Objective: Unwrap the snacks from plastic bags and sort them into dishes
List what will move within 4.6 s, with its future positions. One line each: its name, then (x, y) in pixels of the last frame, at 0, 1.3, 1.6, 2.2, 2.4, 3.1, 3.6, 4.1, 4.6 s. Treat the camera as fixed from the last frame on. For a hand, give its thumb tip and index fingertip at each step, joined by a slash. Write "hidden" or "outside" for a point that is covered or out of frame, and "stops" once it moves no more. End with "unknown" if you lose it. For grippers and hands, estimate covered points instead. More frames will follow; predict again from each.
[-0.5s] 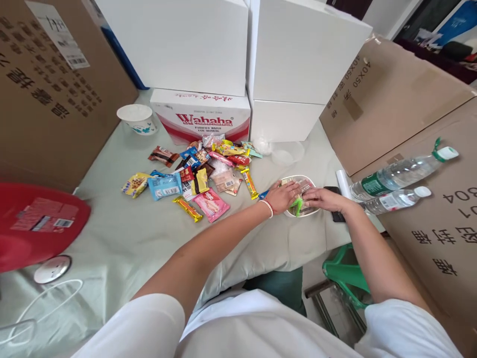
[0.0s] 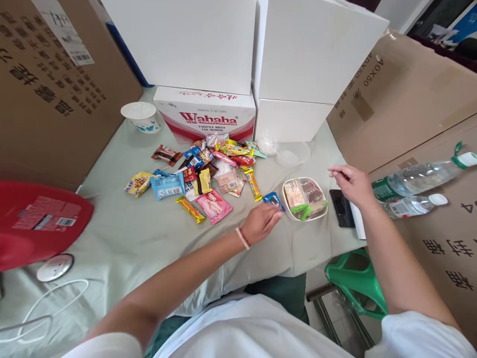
clear plastic bag: hidden (219, 206) (224, 225) (225, 242) (222, 244) (211, 257) (231, 248) (233, 254) (233, 254)
pink wafer packet: (214, 206) (214, 206) (214, 206) (214, 206) (214, 206) (214, 206) (214, 206) (214, 206) (232, 190)
left hand: (281, 214)/(282, 218) (193, 213)/(222, 217) (206, 217)/(222, 217) (222, 230)/(221, 232) (210, 230)/(208, 233) (159, 263)/(150, 268) (220, 262)/(217, 235) (216, 267)/(205, 235) (216, 266)/(202, 234)
right hand: (334, 173)/(327, 170) (242, 209)/(246, 210) (242, 231)/(246, 233) (240, 260)/(242, 263) (254, 244)/(250, 242) (252, 217)/(254, 223) (245, 239)/(255, 218) (250, 206)/(251, 207) (235, 201)/(240, 187)

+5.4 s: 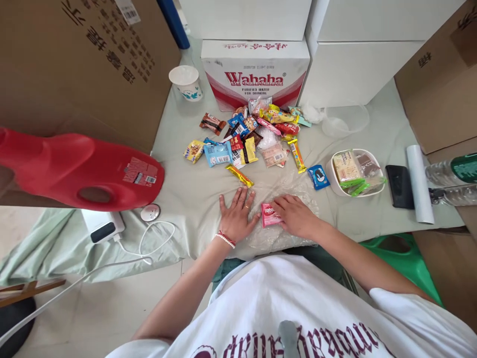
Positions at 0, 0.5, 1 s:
slim pink snack stick: (269, 126) (264, 121) (279, 190)
right hand: (281, 223)/(270, 206) (258, 122)/(266, 116) (282, 197)/(281, 193)

